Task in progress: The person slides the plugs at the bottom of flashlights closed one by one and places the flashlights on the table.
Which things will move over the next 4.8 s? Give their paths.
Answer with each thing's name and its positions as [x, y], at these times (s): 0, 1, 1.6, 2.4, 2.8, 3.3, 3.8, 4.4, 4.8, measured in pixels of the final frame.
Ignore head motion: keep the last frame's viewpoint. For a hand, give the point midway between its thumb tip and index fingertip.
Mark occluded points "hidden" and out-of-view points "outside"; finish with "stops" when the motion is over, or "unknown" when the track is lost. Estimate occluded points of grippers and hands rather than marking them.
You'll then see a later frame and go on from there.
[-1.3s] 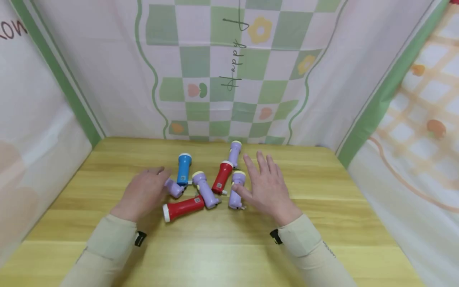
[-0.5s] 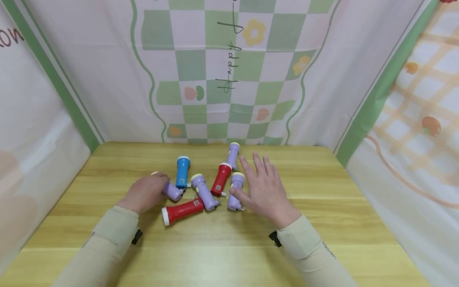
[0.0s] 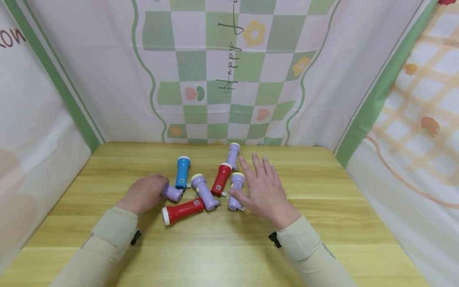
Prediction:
purple flashlight: [166, 189] [159, 196] [153, 191] [164, 184] [174, 189] [188, 197] [201, 206] [208, 207] [209, 207]
left hand: [175, 191] [170, 197] [166, 196] [178, 186] [188, 187] [203, 197] [216, 204] [223, 205] [226, 204]

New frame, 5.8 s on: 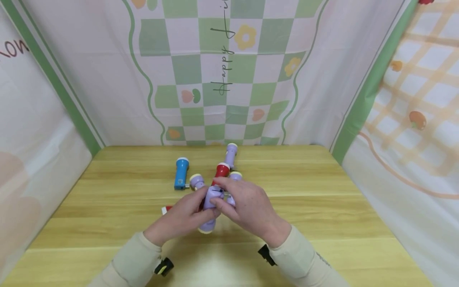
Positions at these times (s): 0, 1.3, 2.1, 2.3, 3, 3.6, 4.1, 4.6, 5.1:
right hand: [222, 191] [219, 196] [219, 200] [220, 201] [219, 205] stops

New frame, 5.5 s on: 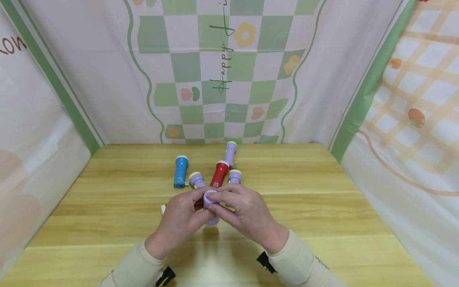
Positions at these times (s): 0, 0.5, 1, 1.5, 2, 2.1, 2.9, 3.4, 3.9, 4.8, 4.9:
purple flashlight: [211, 206] [210, 206] [210, 205] [209, 202] [209, 198] [209, 197] [209, 196] [204, 193] [190, 184] [166, 180] [165, 179]
left hand: [227, 200] [227, 201] [227, 199] [226, 199] [226, 197] [226, 197] [226, 196] [223, 195] [207, 186] [181, 177] [179, 177]

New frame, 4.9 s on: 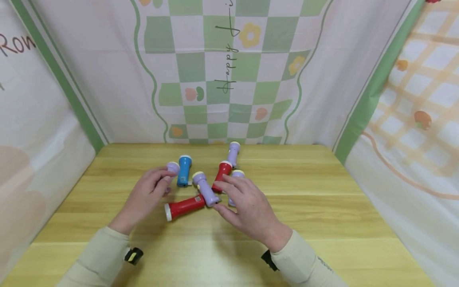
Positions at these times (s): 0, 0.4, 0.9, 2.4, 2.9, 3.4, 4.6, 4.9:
purple flashlight: [169, 178] [156, 177] [144, 183] stops
left hand: [182, 176] [171, 175] [162, 180] [162, 192] [161, 193] stops

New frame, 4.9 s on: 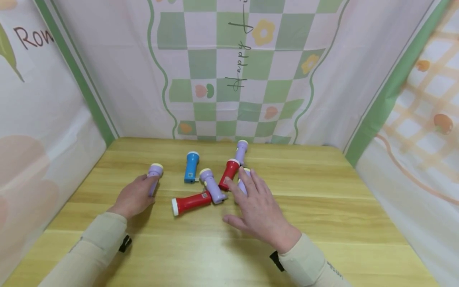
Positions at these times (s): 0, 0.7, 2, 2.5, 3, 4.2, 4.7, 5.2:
red flashlight: [192, 203] [192, 203] [191, 202] [191, 203] [190, 203] [191, 198] [197, 198] [201, 202]
left hand: [166, 189] [171, 179] [210, 205] [207, 205] [206, 206] [209, 195] [213, 195] [221, 199]

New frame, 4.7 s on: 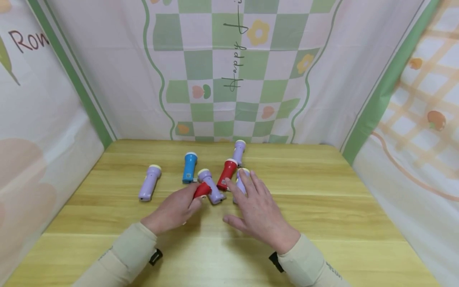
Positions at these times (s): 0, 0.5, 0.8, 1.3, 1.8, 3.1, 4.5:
red flashlight: [195, 199] [200, 202] [202, 203] [208, 205] [211, 206] [219, 208] [218, 210]
left hand: [211, 195] [219, 199] [223, 199] [227, 200] [229, 201] [235, 205] [236, 206]
right hand: [234, 199] [235, 197] [234, 194] [233, 192] [231, 194] [229, 201] [228, 206]

